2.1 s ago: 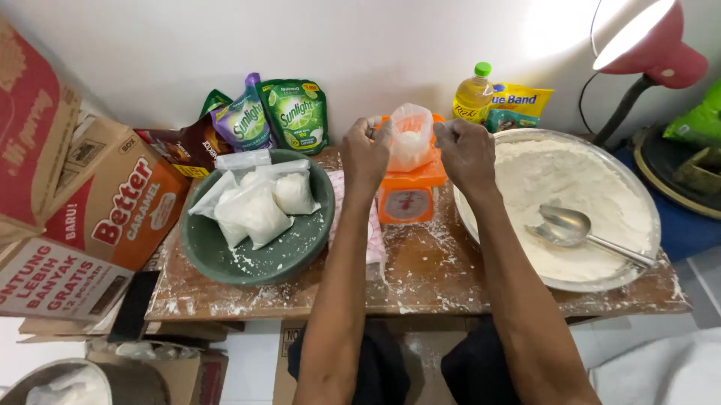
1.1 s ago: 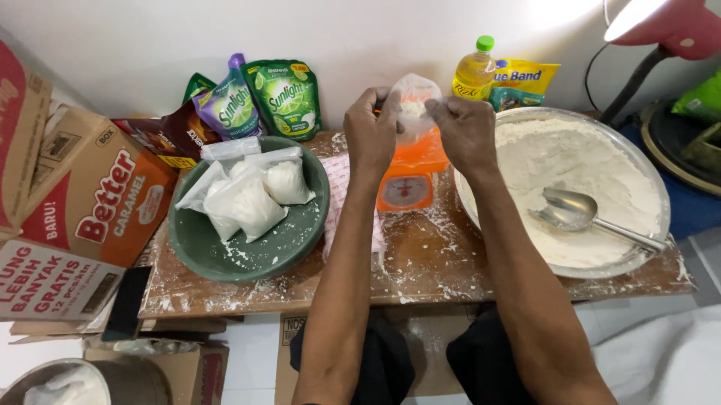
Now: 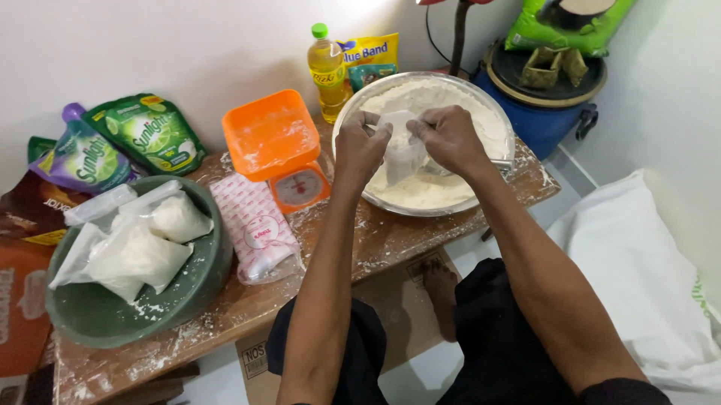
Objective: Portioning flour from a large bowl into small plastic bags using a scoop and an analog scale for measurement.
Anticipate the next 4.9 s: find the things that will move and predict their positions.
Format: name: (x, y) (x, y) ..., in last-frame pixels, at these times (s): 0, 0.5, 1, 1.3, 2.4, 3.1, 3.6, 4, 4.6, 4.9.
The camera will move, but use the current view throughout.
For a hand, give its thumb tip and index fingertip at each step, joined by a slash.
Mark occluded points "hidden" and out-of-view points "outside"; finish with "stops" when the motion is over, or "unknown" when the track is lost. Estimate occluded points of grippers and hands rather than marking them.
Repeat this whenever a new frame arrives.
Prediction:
small clear plastic bag of flour: (400, 146) (412, 158) (410, 156) (413, 159) (415, 159) (425, 159) (425, 159) (423, 157) (420, 161) (421, 162)
metal scoop: (437, 166) (437, 166) (449, 156) (488, 135) (488, 131) (454, 152) (476, 129) (457, 153) (451, 157) (436, 163)
left hand: (388, 126)/(382, 126) (406, 132)/(407, 136) (403, 133)/(404, 138) (406, 134)/(407, 139) (407, 134)/(408, 137) (424, 135)/(425, 136) stops
right hand: (413, 124)/(416, 136) (452, 138)/(448, 145) (479, 160)/(476, 163) (518, 147)/(515, 156) (504, 148)/(513, 144) (488, 160)/(490, 165) (522, 140)/(519, 148) (492, 149)/(485, 159) (483, 159)/(478, 160) (425, 157)/(434, 163)

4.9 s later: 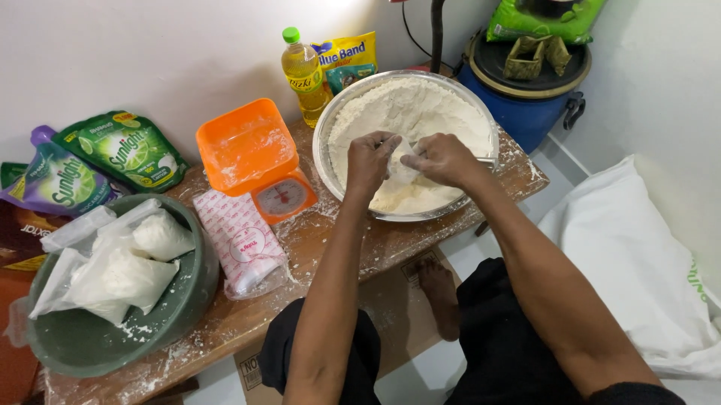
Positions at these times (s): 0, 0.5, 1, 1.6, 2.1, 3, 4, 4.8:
small clear plastic bag of flour: (401, 164) (387, 151) (363, 138) (313, 127) (219, 120) (227, 139) stops
left hand: (399, 138)/(399, 139) (373, 149)/(367, 138) (345, 124)/(341, 122) (288, 112)/(286, 107) (186, 102)/(185, 96) (179, 135)/(183, 138) (247, 230)/(253, 230) (193, 167)/(197, 163)
right hand: (405, 159)/(415, 164) (396, 134)/(401, 153) (376, 115)/(380, 141) (328, 103)/(337, 131) (233, 102)/(252, 123) (244, 112)/(266, 136) (317, 194)/(324, 197) (284, 174)/(293, 184)

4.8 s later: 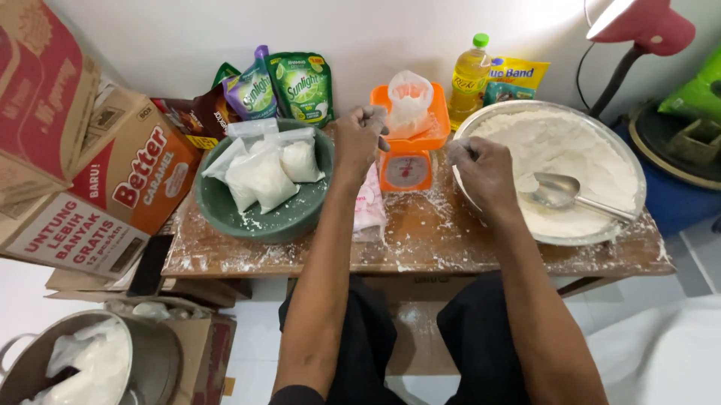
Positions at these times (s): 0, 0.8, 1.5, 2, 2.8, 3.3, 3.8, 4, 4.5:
small clear plastic bag of flour: (409, 104) (411, 104) (422, 86) (490, 99) (537, 185) (528, 177) (523, 182) (525, 182) (529, 185)
metal scoop: (562, 192) (562, 192) (562, 192) (562, 192) (562, 192) (560, 192) (598, 172) (599, 168) (599, 166)
left hand: (384, 113)/(383, 112) (405, 85)/(398, 95) (408, 63)/(414, 72) (484, 70)/(480, 86) (548, 158)/(543, 163) (532, 151)/(530, 156) (531, 152)/(526, 159) (534, 153)/(529, 160) (537, 157)/(533, 162)
right hand: (449, 147)/(450, 159) (424, 91)/(431, 115) (440, 78)/(454, 106) (515, 80)/(523, 114) (560, 171)/(560, 188) (580, 205)/(583, 209) (615, 194)/(617, 198) (612, 189)/(616, 194) (612, 184)/(614, 189)

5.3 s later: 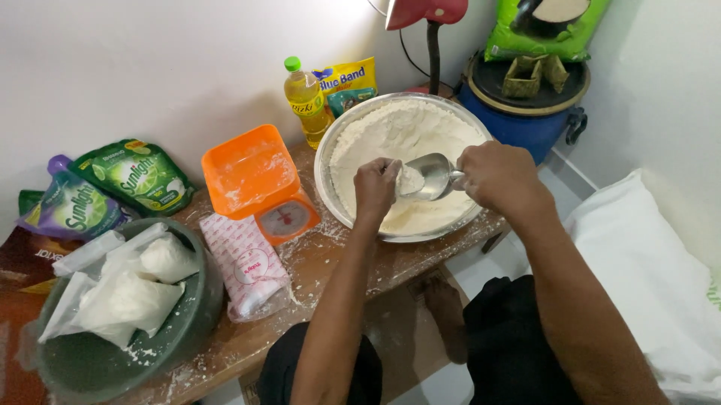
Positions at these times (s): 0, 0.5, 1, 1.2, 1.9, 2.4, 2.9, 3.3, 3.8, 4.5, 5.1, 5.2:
small clear plastic bag of flour: (402, 183) (401, 180) (400, 181) (398, 185) (399, 188) (383, 178) (356, 163) (287, 153) (219, 157) (235, 165) stops
metal scoop: (430, 178) (422, 171) (444, 166) (434, 175) (423, 182) stops
left hand: (399, 162)/(400, 166) (394, 162)/(398, 168) (389, 160)/(392, 161) (389, 161)/(392, 161) (395, 158)/(395, 159) (369, 164)/(363, 156) (336, 147)/(339, 150) (255, 131)/(261, 132) (186, 137)/(196, 140) (155, 191)/(177, 202) (215, 289)/(229, 290) (224, 290)/(237, 291)
right hand: (460, 182)/(465, 181) (461, 174)/(466, 186) (483, 167)/(477, 175) (473, 175)/(466, 180) (399, 181)/(417, 181) (390, 156)/(400, 175) (367, 141)/(373, 161) (301, 125)/(317, 144) (239, 135)/(249, 148) (258, 155)/(282, 157) (329, 236)/(333, 228) (331, 235)/(332, 228)

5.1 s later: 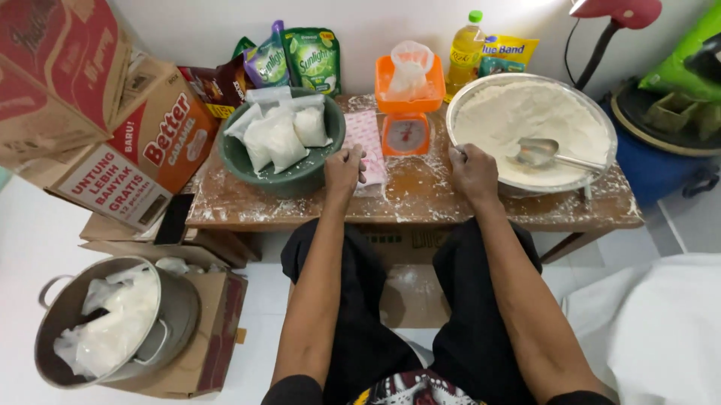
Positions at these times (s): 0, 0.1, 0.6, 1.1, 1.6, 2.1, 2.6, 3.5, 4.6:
small clear plastic bag of flour: (410, 70) (410, 70) (410, 70) (410, 70) (413, 66) (414, 62) (420, 48) (504, 100) (520, 132)
metal scoop: (541, 153) (541, 153) (541, 153) (541, 153) (541, 153) (541, 153) (541, 153) (541, 153) (562, 149)
left hand: (359, 147)/(364, 155) (364, 151)/(369, 159) (384, 134)/(390, 145) (387, 69)/(385, 74) (403, 50)/(393, 52) (404, 43)/(405, 50) (407, 29)/(410, 33) (500, 74)/(495, 69) (524, 108)/(521, 113)
right hand: (453, 150)/(455, 149) (458, 147)/(457, 146) (455, 146)/(455, 143) (440, 78)/(439, 85) (425, 55)/(434, 76) (429, 55)/(436, 77) (438, 42)/(440, 63) (527, 71)/(528, 92) (585, 159)/(578, 166)

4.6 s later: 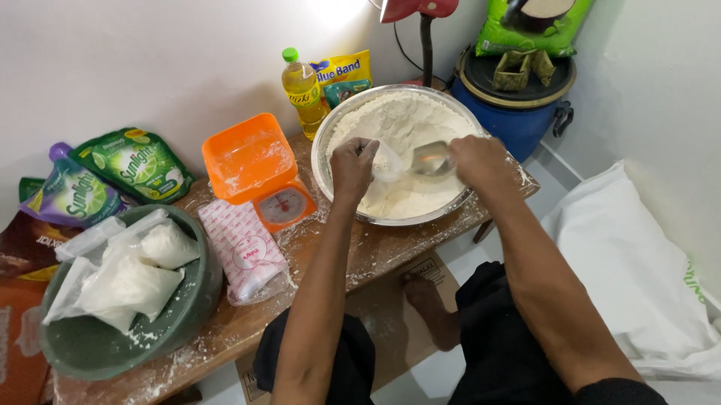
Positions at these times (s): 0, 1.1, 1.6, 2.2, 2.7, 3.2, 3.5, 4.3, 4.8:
metal scoop: (434, 159) (437, 149) (457, 142) (423, 163) (407, 162) (448, 145) (426, 166) (415, 177) (415, 177)
left hand: (375, 143)/(376, 147) (385, 146)/(386, 150) (387, 147)/(386, 150) (391, 149)/(392, 150) (389, 151)/(394, 153) (383, 145)/(388, 148) (380, 144)/(385, 147) (383, 143)/(385, 139) (377, 155)/(376, 155)
right hand: (459, 161)/(456, 167) (460, 149)/(458, 159) (493, 148)/(489, 150) (453, 164)/(460, 171) (440, 154)/(441, 169) (493, 148)/(486, 157) (460, 161)/(456, 169) (397, 163)/(399, 164) (409, 164)/(414, 155)

